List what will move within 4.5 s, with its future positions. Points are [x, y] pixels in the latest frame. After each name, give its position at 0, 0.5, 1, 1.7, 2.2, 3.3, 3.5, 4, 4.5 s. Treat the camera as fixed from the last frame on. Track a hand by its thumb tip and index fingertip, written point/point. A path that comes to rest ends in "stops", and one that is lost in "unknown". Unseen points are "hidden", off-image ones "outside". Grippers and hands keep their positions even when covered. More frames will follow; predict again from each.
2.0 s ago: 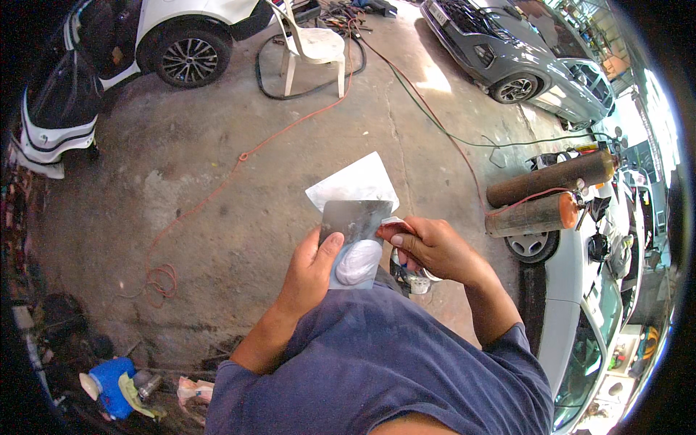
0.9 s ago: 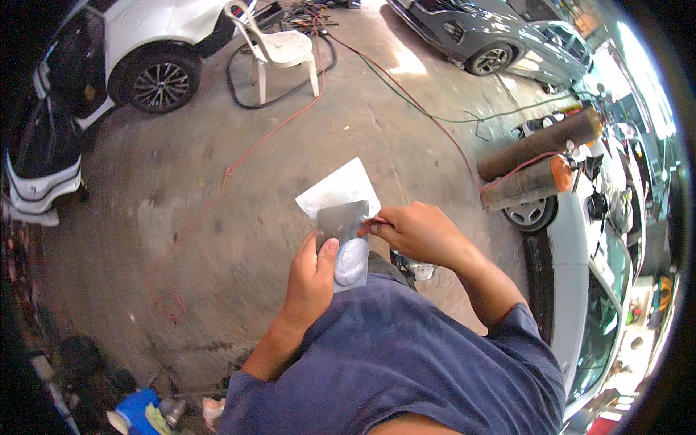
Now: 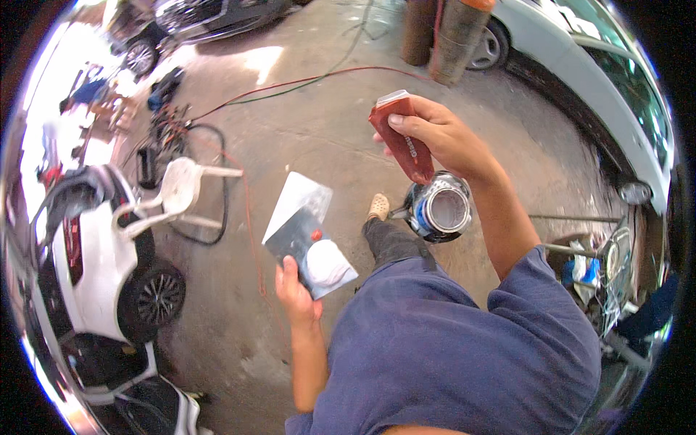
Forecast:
metal spreader plate with filler blob: [311, 253] [311, 165] [327, 126] [267, 12] outside outside outside outside outside
plain metal spreader: [298, 202] [318, 136] [343, 110] outside outside outside outside outside outside
red hardener tube: [403, 137] [435, 157] [446, 196] [446, 196] hidden hidden hidden hidden hidden
left hand: [287, 256]/[295, 236] [291, 155]/[297, 158] [313, 112]/[319, 118] [257, 8]/[267, 10] outside outside outside outside outside
right hand: [395, 118]/[378, 112] [438, 148]/[443, 148] [461, 208]/[464, 214] [358, 76]/[354, 92] outside outside outside outside outside

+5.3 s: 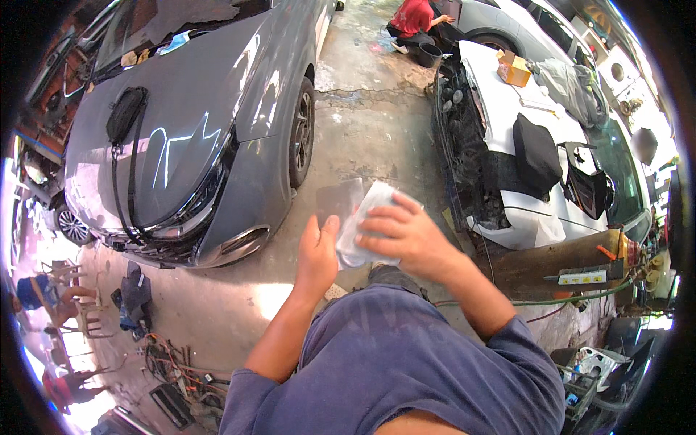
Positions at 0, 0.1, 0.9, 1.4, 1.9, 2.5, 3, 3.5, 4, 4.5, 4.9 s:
metal spreader plate with filler blob: [340, 215] [334, 207] [361, 166] [407, 108] [408, 51] [398, 16] outside outside outside outside outside
plain metal spreader: [375, 222] [370, 238] [403, 197] [451, 109] [438, 58] [432, 38] [423, 2] outside outside outside outside
left hand: [331, 216]/[338, 213] [327, 213]/[331, 209] [345, 161]/[344, 157] [395, 98]/[399, 99] [400, 42]/[404, 46] [392, 9]/[395, 13] outside outside outside outside outside
right hand: [387, 249]/[363, 242] [380, 268]/[356, 261] [415, 211]/[398, 193] [458, 115]/[453, 109] [446, 60]/[439, 56] [436, 38]/[434, 39] [428, 3]/[422, 2] outside [427, 14]/[425, 20] [447, 26]/[451, 29] [467, 18]/[468, 21]

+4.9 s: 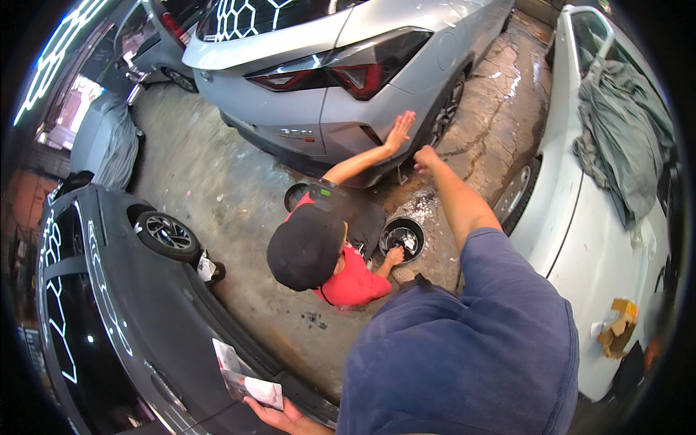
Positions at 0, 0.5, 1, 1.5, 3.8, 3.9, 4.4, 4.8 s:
metal spreader plate with filler blob: [252, 389] [263, 375] [282, 398] [285, 395] outside outside outside outside
plain metal spreader: [227, 358] [229, 348] [247, 382] [249, 380] outside outside outside outside
left hand: [244, 399]/[245, 384] [251, 389]/[248, 372] [276, 413]/[270, 400] [278, 410]/[272, 397] outside outside outside outside
right hand: [415, 159]/[416, 154] [343, 128]/[342, 115] [283, 121]/[269, 114] [264, 70]/[241, 68] outside outside outside outside

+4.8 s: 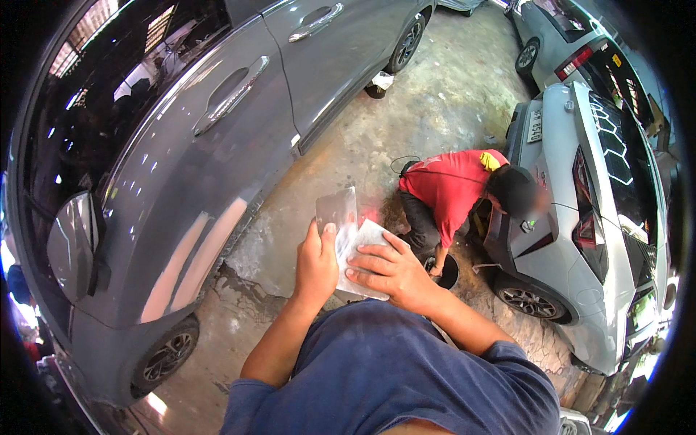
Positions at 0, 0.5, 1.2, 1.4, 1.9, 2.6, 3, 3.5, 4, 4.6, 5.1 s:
metal spreader plate with filler blob: [338, 222] [320, 246] [313, 264] [323, 260] [310, 246] [307, 254] [320, 254] [316, 250] [304, 270] [305, 260] [315, 268]
plain metal spreader: [368, 259] [359, 281] [369, 262] [354, 263] [368, 287] [358, 256] [359, 274] [358, 290] [372, 264] [341, 295] [359, 290]
left hand: [330, 226]/[332, 224] [306, 244]/[308, 232] [303, 262]/[308, 258] [314, 261]/[316, 248] [294, 249]/[294, 234] [292, 261]/[294, 248] [310, 261]/[309, 250] [302, 255]/[303, 238] [286, 272]/[285, 255] [296, 262]/[300, 247] [298, 267]/[301, 249]
right hand: [377, 286]/[351, 275] [369, 308]/[349, 292] [390, 281]/[360, 279] [367, 289]/[342, 280] [372, 313]/[363, 305] [370, 283]/[339, 280] [364, 300]/[340, 295] [370, 314]/[344, 307] [384, 283]/[357, 281] [356, 315]/[330, 311] [365, 303]/[343, 287]

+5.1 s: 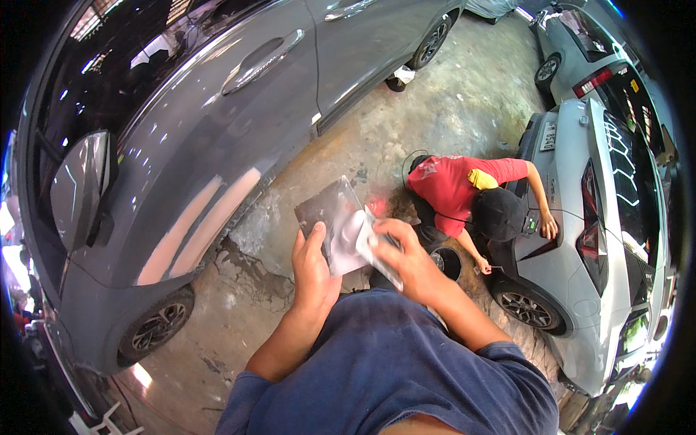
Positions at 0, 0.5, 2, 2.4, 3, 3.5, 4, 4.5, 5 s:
metal spreader plate with filler blob: [337, 226] [330, 228] [309, 257] [345, 257] [354, 225] [378, 223] [364, 200] [245, 185] [222, 247]
plain metal spreader: [381, 252] [384, 220] [364, 237] [387, 205] [425, 229] [417, 179] [396, 161] [321, 235] [267, 206]
left hand: [321, 222]/[325, 207] [315, 227]/[316, 212] [294, 265]/[286, 252] [335, 260]/[320, 245] [356, 237]/[335, 226] [363, 233]/[349, 223] [356, 204]/[349, 196] [243, 205]/[237, 189] [205, 252]/[207, 238]
right hand: [384, 268]/[366, 246] [399, 247]/[368, 237] [384, 247]/[360, 255] [413, 210]/[387, 223] [443, 240]/[428, 238] [429, 187]/[409, 185] [418, 174]/[395, 169] [350, 242]/[322, 248] [289, 214]/[256, 213]

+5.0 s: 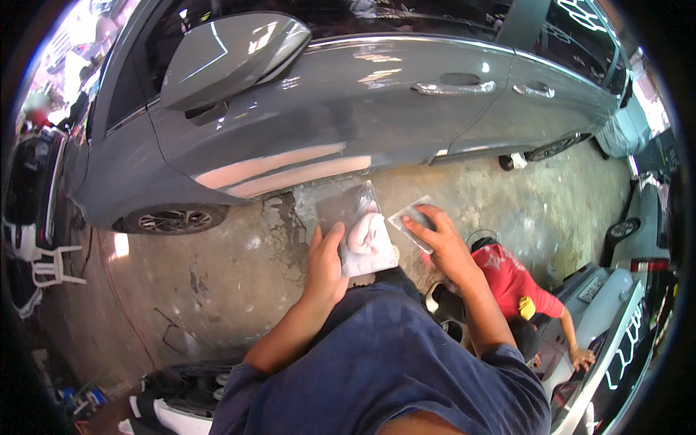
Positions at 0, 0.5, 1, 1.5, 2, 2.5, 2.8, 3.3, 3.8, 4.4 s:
metal spreader plate with filler blob: [357, 229] [333, 212] [335, 189] [340, 230] [325, 242] [355, 287] [333, 257] [362, 243] [369, 219] [357, 226]
plain metal spreader: [415, 223] [395, 211] [366, 254] [386, 246] [401, 221] [388, 210] [403, 243] [420, 267] [434, 240] [433, 219]
left hand: [338, 223]/[343, 209] [322, 210]/[328, 197] [328, 200]/[325, 182] [324, 227]/[327, 214] [299, 227]/[314, 217] [343, 257]/[357, 249] [314, 235]/[334, 237] [355, 229]/[363, 212] [346, 207]/[362, 194] [334, 213]/[340, 198]
right hand: [426, 241]/[405, 222] [408, 238]/[382, 227] [385, 275]/[357, 264] [382, 268]/[372, 241] [416, 220]/[416, 204] [400, 204]/[397, 180] [410, 235]/[404, 222] [429, 262]/[422, 242] [422, 262]/[436, 234] [438, 245]/[424, 219]

